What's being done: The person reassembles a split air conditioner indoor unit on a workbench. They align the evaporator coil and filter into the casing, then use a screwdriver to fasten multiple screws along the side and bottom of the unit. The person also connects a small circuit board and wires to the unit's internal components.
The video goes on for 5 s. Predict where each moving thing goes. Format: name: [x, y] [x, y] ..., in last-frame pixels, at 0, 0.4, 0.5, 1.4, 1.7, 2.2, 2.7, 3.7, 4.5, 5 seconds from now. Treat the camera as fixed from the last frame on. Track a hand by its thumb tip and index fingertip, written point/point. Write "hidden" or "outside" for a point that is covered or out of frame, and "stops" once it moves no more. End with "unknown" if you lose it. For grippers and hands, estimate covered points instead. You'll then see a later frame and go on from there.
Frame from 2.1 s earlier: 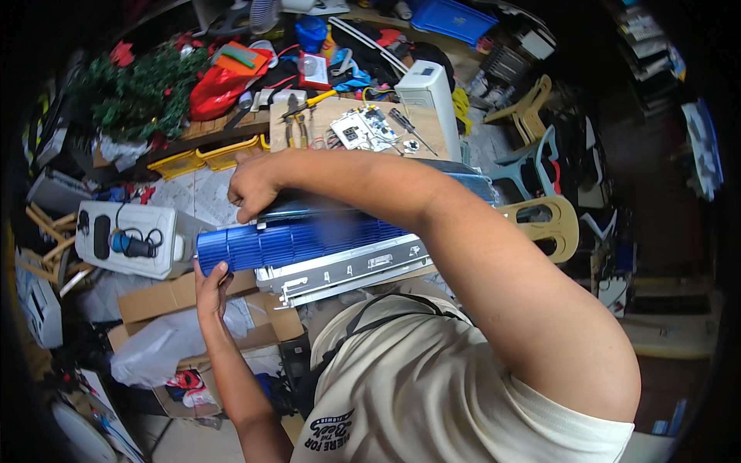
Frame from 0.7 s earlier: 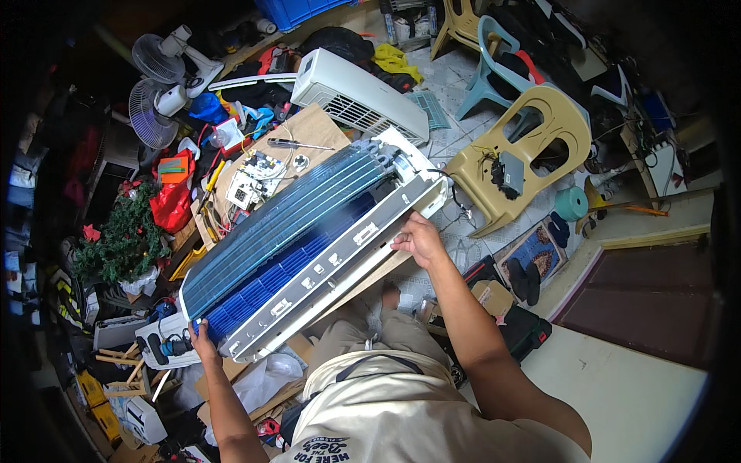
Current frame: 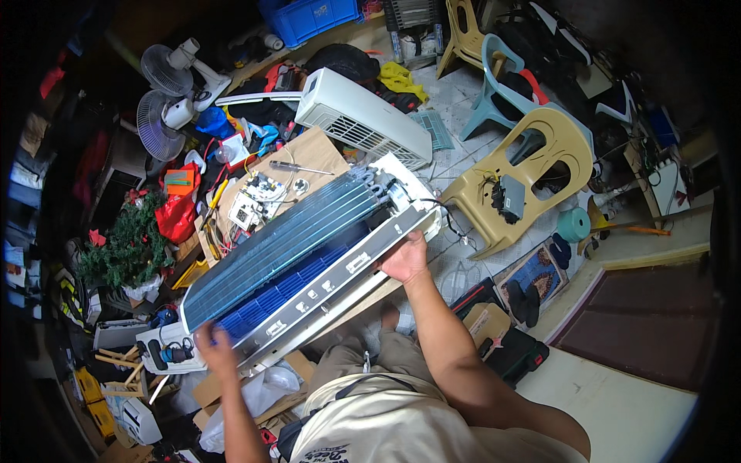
left hand: [220, 328]/[210, 321] [405, 242]/[380, 210] [405, 239]/[375, 212] [408, 234]/[385, 219] [408, 233]/[386, 221] [393, 253]/[366, 223] [407, 221]/[378, 213] [407, 228]/[376, 216] [205, 337]/[203, 330] [210, 336]/[205, 336]
right hand: [412, 230]/[387, 223] [429, 220]/[385, 218] [430, 220]/[382, 216] [422, 222]/[381, 216] [422, 221]/[379, 215] [426, 220]/[384, 214] [430, 220]/[382, 216] [423, 212]/[378, 213] [393, 248]/[391, 256] [411, 220]/[412, 205]

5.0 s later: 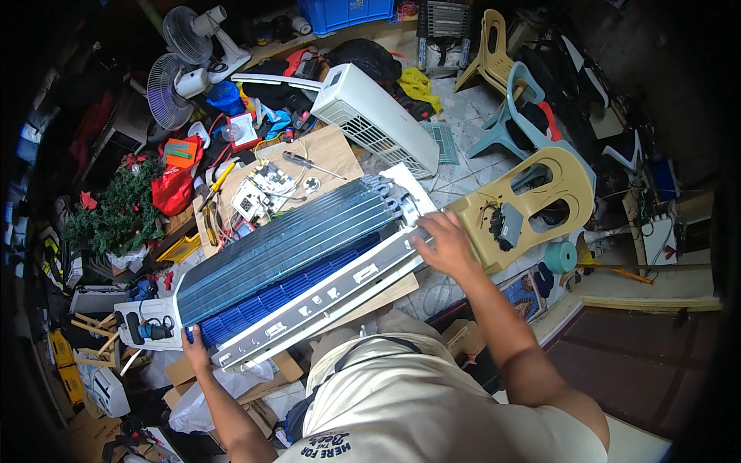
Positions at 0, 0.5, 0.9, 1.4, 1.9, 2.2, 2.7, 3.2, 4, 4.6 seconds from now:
blue cylindrical blower fan: [284, 292] [290, 288] [295, 280] [295, 277] [294, 277] [288, 283] [265, 295] [265, 299] [275, 295] [280, 293]
left hand: [195, 324]/[189, 322] [193, 325]/[185, 322] [194, 323]/[185, 324] [195, 318]/[187, 321] [195, 317]/[186, 321] [191, 319]/[184, 324] [184, 309]/[183, 314] [188, 322]/[197, 325] [193, 325]/[196, 318] [194, 325]/[200, 322]
right hand: [414, 244]/[417, 229] [403, 266]/[392, 233] [401, 264]/[392, 232] [402, 257]/[394, 230] [397, 258]/[394, 228] [423, 206]/[422, 204] [398, 228]/[411, 218] [399, 227]/[410, 218] [403, 226]/[418, 217] [388, 263]/[394, 243]

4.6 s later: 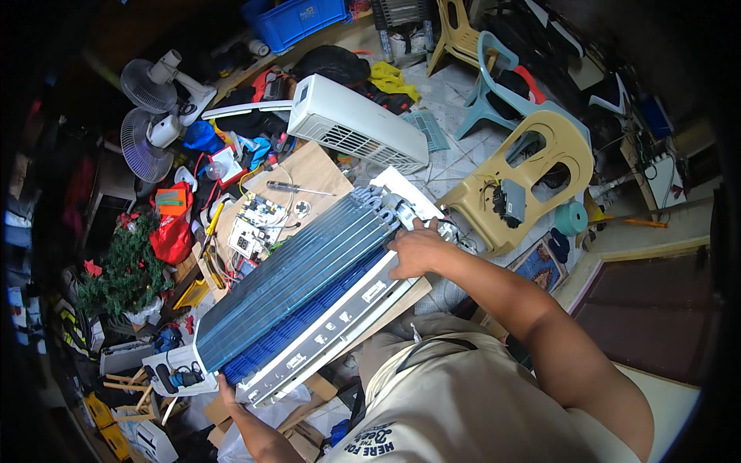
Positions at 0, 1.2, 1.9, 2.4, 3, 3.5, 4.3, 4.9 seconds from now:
blue cylindrical blower fan: [299, 318] [293, 322] [292, 320] [291, 321] [296, 314] [305, 307] [308, 311] [306, 304]
left hand: [220, 368]/[227, 363] [215, 371]/[227, 372] [216, 368]/[219, 367] [221, 367]/[218, 367] [222, 365]/[215, 363] [230, 361]/[222, 360] [235, 361]/[229, 359] [235, 358]/[228, 355]
right hand: [395, 274]/[397, 251] [390, 274]/[395, 259] [389, 274]/[392, 255] [409, 226]/[417, 223] [394, 235]/[398, 194] [404, 268]/[410, 231] [395, 285]/[404, 235] [394, 279]/[405, 235]

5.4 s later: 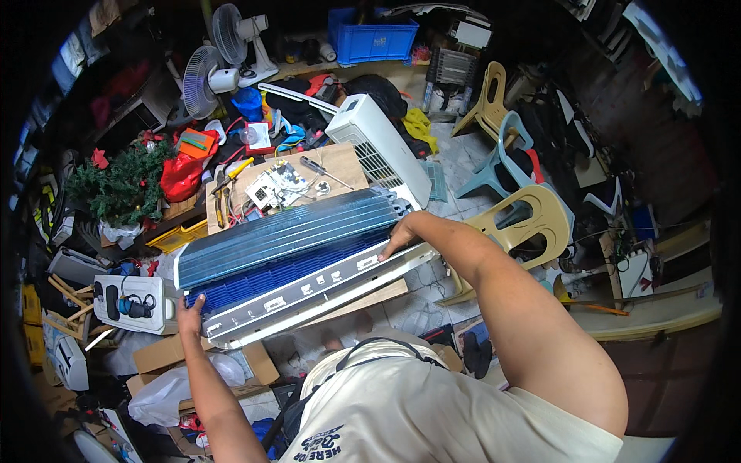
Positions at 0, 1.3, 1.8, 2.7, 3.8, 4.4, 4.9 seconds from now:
blue cylindrical blower fan: [285, 271] [296, 273] [297, 271] [301, 276] [248, 283] [258, 282] [276, 276]
air conditioner indoor unit with evaporator coil: [304, 260] [307, 263] [306, 261] [308, 267] [279, 262] stops
small white round bearing holder: hidden hidden hidden hidden [186, 304] [206, 309] [212, 304]
left hand: [201, 295]/[192, 291] [203, 301]/[199, 307] [207, 304]/[200, 308] [218, 311]/[206, 307] [185, 313]/[185, 299] [206, 312]/[207, 302] [210, 305]/[215, 299]
right hand: [379, 263]/[395, 250] [397, 232]/[413, 226] [396, 232]/[415, 229] [411, 209]/[417, 206] [189, 308]/[191, 302] [222, 313]/[212, 298] [231, 314]/[219, 297]

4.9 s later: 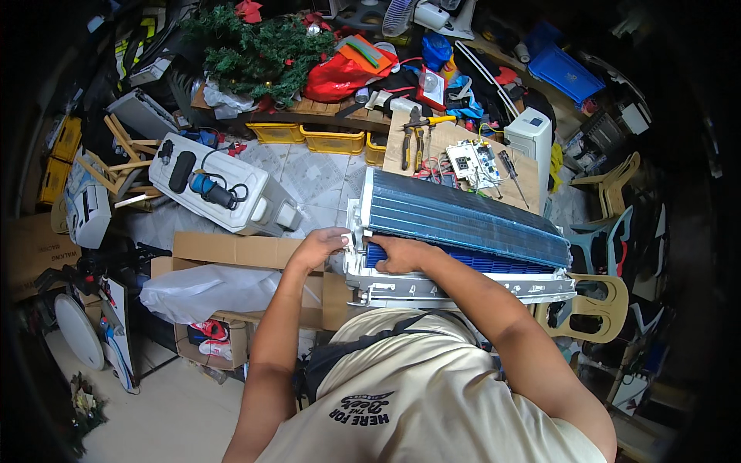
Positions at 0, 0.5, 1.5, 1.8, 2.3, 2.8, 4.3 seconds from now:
air conditioner indoor unit with evaporator coil: [463, 243] [463, 243] [463, 243] [463, 243] [463, 243] [463, 243] [483, 254]
left hand: [346, 242]/[351, 236] [350, 246]/[353, 240] [357, 250]/[355, 245] [355, 240]/[348, 239] [360, 241]/[367, 251] [362, 245]/[364, 255] [396, 273]/[393, 270]
right hand: [380, 268]/[366, 239] [381, 268]/[368, 240] [383, 270]/[367, 244] [382, 269]/[371, 238] [375, 269]/[371, 236] [374, 269]/[372, 239] [482, 303]/[482, 283]

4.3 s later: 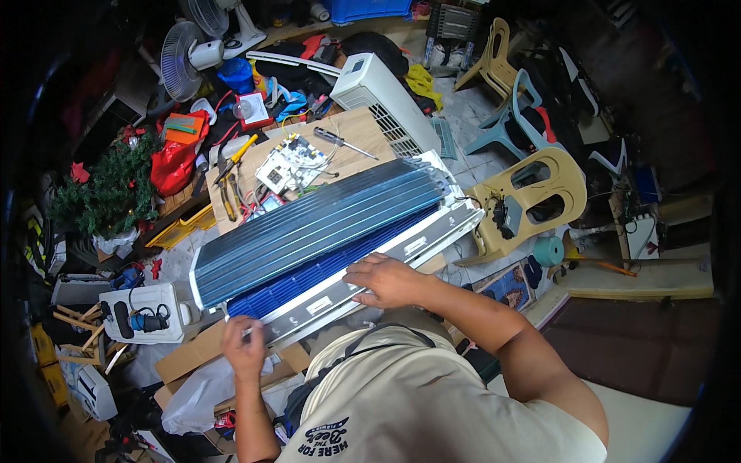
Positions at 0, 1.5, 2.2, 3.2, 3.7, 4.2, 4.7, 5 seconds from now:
air conditioner indoor unit with evaporator coil: [336, 249] [337, 243] [345, 236] stops
black-handled screwdriver: hidden [361, 108] [485, 266] [463, 209] [473, 208] [457, 216] [455, 213] [451, 211]
left hand: [259, 324]/[255, 323] [350, 290]/[326, 276] [337, 292]/[319, 273] [343, 292]/[318, 264] [343, 293]/[319, 265] [339, 298]/[315, 270] stops
right hand: [357, 300]/[347, 280] [362, 109]/[364, 73] [505, 279]/[511, 276] [470, 216]/[481, 203] [485, 219]/[495, 206] [470, 223]/[475, 211] [467, 220]/[471, 207] [465, 222]/[464, 211]

